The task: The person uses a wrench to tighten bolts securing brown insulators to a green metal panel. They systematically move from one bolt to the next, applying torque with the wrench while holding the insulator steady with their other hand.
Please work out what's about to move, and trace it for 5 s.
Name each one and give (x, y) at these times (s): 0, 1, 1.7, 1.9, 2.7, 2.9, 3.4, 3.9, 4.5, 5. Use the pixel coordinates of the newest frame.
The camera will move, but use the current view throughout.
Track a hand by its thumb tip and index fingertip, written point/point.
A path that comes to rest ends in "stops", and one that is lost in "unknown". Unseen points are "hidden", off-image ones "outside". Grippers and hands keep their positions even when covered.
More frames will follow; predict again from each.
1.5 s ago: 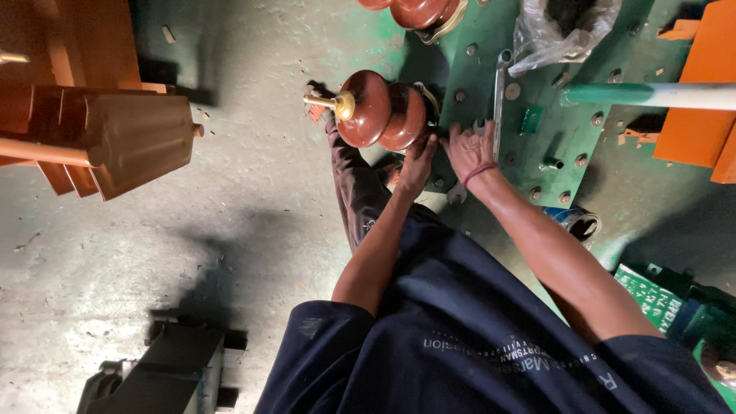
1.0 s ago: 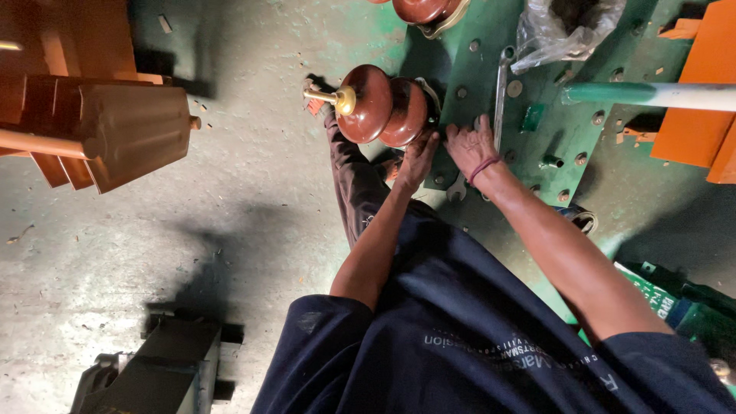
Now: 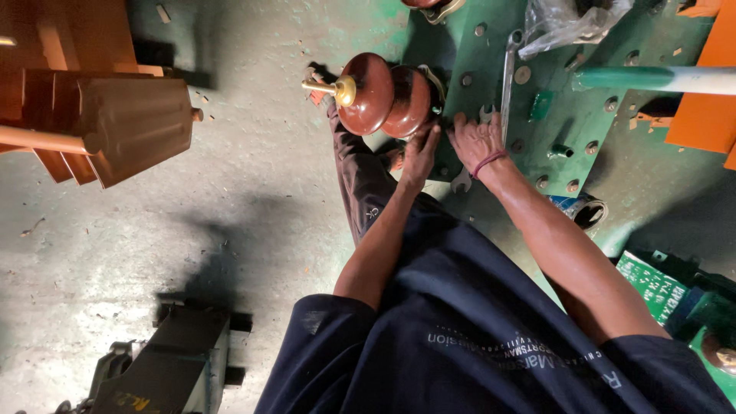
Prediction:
long silver ring wrench: (507, 90) (507, 90) (516, 102) (510, 105) (491, 150) (491, 158) (515, 177) (520, 176) (515, 184) (506, 189)
short open-ended wrench: (465, 176) (465, 176) (465, 176) (465, 176) (480, 172) (482, 177) (450, 174) (444, 180) (438, 185) (443, 187)
left hand: (435, 129)/(437, 122) (433, 116)/(433, 108) (449, 118)/(444, 119) (440, 121)/(443, 113) (471, 164)/(465, 173) (471, 164)/(470, 162) (435, 171)/(439, 170) (445, 143)/(446, 136) (431, 150)/(434, 127) (472, 137)/(458, 129)
right hand: (451, 131)/(463, 127) (502, 134)/(525, 128) (475, 148)/(497, 143) (467, 151)/(490, 152) (465, 172)/(460, 177) (465, 178)/(460, 181) (499, 188)/(500, 202) (504, 189)/(497, 190) (506, 189)/(517, 206) (482, 184)/(486, 201)

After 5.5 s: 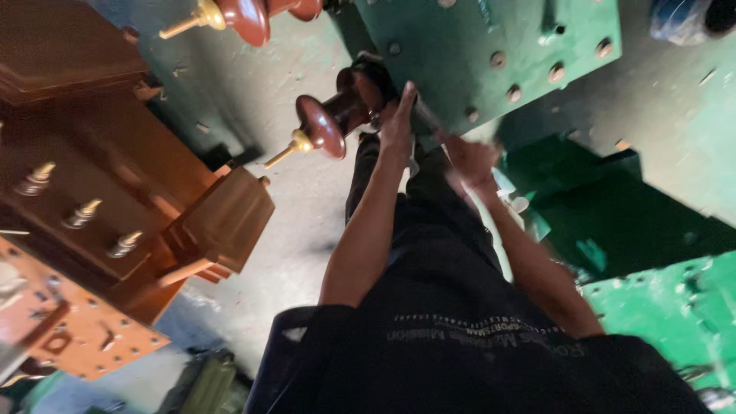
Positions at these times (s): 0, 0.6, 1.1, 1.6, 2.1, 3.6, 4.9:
long silver ring wrench: (443, 140) (525, 113) (505, 93) (487, 82) (509, 122) (520, 125) (517, 109)
short open-ended wrench: (411, 155) (410, 157) (407, 164) (414, 170) (410, 166) (419, 160) hidden
left hand: (411, 88)/(410, 93) (412, 96)/(415, 114) (410, 98)/(412, 108) (419, 100)/(424, 99) (434, 109)/(432, 107) (434, 96)/(432, 102) (448, 75)/(439, 93)
right hand: (437, 125)/(459, 132) (492, 95)/(513, 91) (494, 91)/(528, 81) (474, 78)/(492, 78) (467, 122)/(488, 136) (453, 125)/(477, 142) (467, 98)/(486, 113)

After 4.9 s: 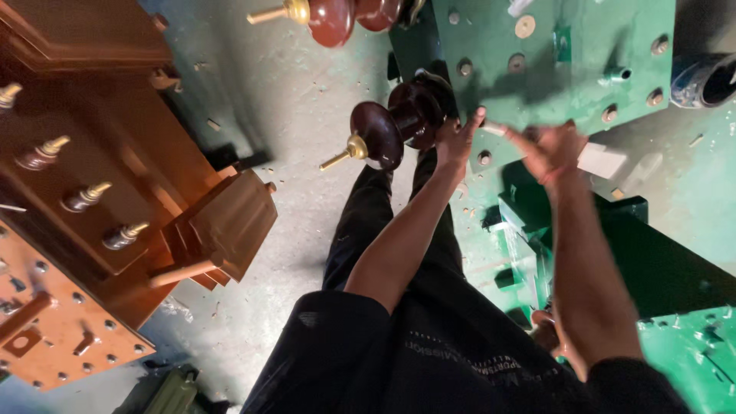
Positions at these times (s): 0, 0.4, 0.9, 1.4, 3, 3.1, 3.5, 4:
long silver ring wrench: (552, 146) (561, 156) (559, 121) (542, 144) (481, 132) (534, 145) (553, 139) (539, 166)
short open-ended wrench: hidden hidden (453, 177) (448, 177) hidden hidden (461, 174) (463, 164)
left hand: (484, 111)/(471, 126) (483, 111)/(475, 117) (464, 112)/(457, 113) (461, 113)/(452, 119) (510, 62)/(496, 59) (492, 80)/(478, 77) (479, 96)/(459, 98) (481, 101)/(466, 100)
right hand: (503, 134)/(519, 147) (501, 130)/(514, 149) (487, 124)/(512, 142) (518, 156)/(544, 152) (496, 144)/(502, 162) (514, 138)/(533, 164) (532, 134)/(553, 142) (524, 148)/(535, 165)

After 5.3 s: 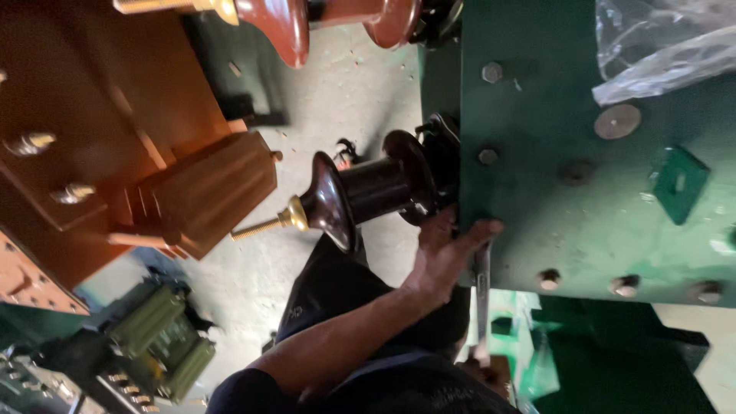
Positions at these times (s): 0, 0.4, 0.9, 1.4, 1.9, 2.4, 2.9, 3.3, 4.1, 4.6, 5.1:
long silver ring wrench: (482, 299) (449, 288) (561, 307) (549, 315) (521, 335) (442, 307) (562, 297) (570, 301) (568, 306) (534, 297) (502, 327)
left hand: (498, 226)/(492, 229) (477, 227)/(479, 224) (463, 258)/(461, 245) (476, 250)/(467, 241) (509, 237)/(505, 234) (489, 253)/(494, 242) (469, 251)/(467, 244) (481, 242)/(478, 234) (501, 226)/(490, 208) (481, 251)/(469, 237) (416, 271)/(408, 260)
right hand: (448, 325)/(471, 324) (410, 341)/(422, 338) (581, 358)/(603, 335) (579, 395)/(617, 378) (513, 385)/(538, 389) (403, 334)/(416, 336) (604, 343)/(614, 327) (609, 365)/(613, 343) (602, 374)/(633, 357) (558, 376)/(598, 374) (513, 343)/(522, 337)

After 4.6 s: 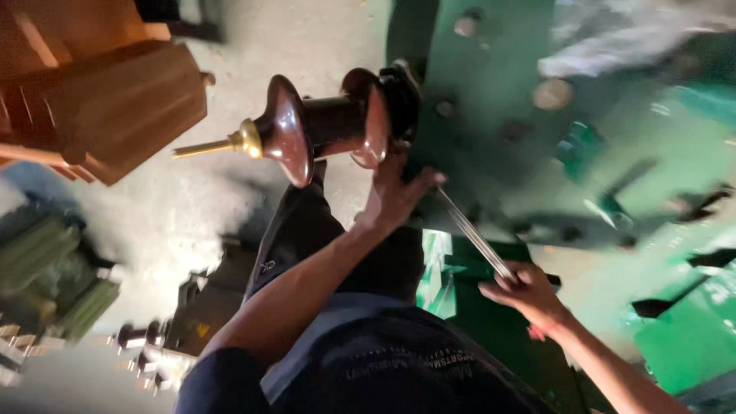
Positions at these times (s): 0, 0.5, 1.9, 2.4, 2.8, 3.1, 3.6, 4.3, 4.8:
long silver ring wrench: (474, 236) (455, 240) (423, 209) (439, 235) (438, 251) (434, 247) (437, 242) (440, 235) (457, 218)
short open-ended wrench: hidden (368, 175) (397, 162) (400, 187) hidden hidden hidden hidden (458, 224)
left hand: (438, 184)/(427, 171) (369, 202)/(360, 191) (375, 122)/(390, 144) (392, 116)/(405, 103) (438, 91)/(450, 84) (428, 85)/(438, 76) (418, 97)/(445, 90) (422, 105)/(431, 91) (413, 124)/(428, 117)
right hand: (484, 303)/(517, 302) (454, 273)/(461, 270) (361, 241)/(379, 257) (383, 263)/(391, 283) (392, 279)/(397, 300) (392, 278)/(399, 298) (402, 264)/(412, 278) (409, 265)/(424, 273) (550, 157)/(566, 159)

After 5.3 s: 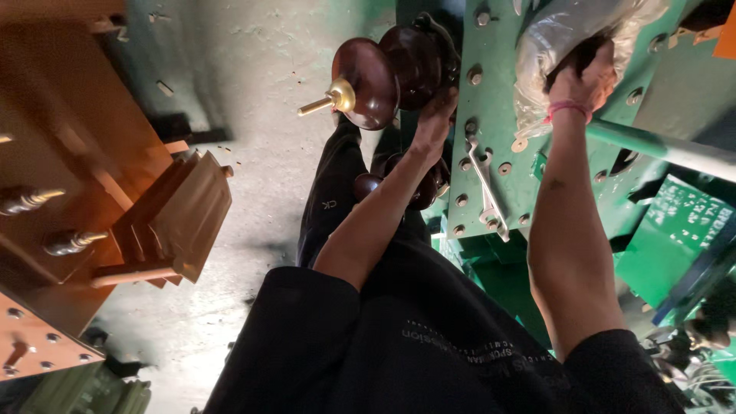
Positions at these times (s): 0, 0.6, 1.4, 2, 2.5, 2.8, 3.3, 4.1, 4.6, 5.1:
long silver ring wrench: (486, 187) (486, 187) (486, 187) (486, 187) (486, 187) (486, 187) (486, 187) (486, 187) (486, 187) (504, 155)
left hand: (456, 96)/(461, 92) (456, 88)/(464, 81) (467, 68)/(460, 58) (476, 51)/(479, 47) (467, 52)/(466, 48) (467, 57)/(460, 46) (462, 62)/(457, 47) (461, 52)/(466, 44) (464, 48)/(464, 37) (473, 44)/(472, 60)
right hand: (577, 63)/(601, 41) (599, 56)/(612, 43) (502, 47)/(512, 47) (490, 46)/(504, 43) (476, 26)/(500, 24) (496, 2)/(506, 9) (493, 6)/(499, 21) (499, 5)/(505, 18) (477, 42)/(498, 28) (491, 184)/(505, 178)

